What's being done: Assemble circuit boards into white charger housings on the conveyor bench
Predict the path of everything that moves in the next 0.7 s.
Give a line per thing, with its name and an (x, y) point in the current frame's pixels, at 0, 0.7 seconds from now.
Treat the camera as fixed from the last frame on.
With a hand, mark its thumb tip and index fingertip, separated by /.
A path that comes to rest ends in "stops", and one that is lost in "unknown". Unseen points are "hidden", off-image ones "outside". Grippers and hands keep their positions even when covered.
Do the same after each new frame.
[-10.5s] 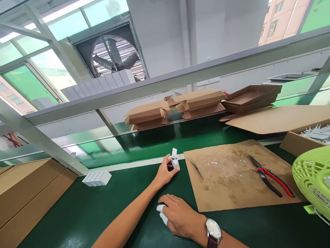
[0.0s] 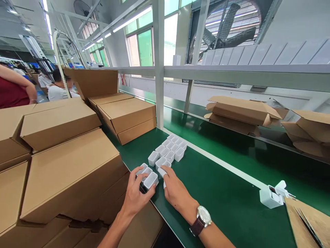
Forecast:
bunch of white charger housings: (154, 176) (172, 176)
left hand: (151, 182)/(148, 177) (169, 187)/(172, 174)
right hand: (171, 185)/(158, 177) (178, 195)/(178, 179)

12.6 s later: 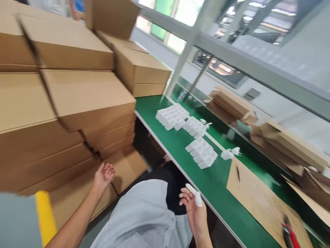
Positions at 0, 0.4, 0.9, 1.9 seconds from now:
bunch of white charger housings: (202, 152) (202, 152) (197, 151) (185, 146)
right hand: (199, 190)/(189, 186) (211, 179)/(218, 165) (200, 162)/(207, 147) (199, 138)/(201, 130)

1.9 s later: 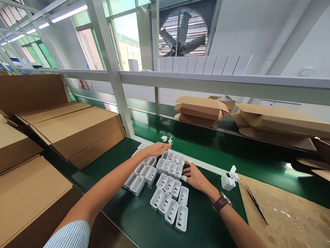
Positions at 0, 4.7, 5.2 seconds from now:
bunch of white charger housings: (171, 200) (166, 181) (175, 193)
left hand: (172, 144)/(170, 152) (177, 218)/(164, 199) (185, 218)/(172, 193)

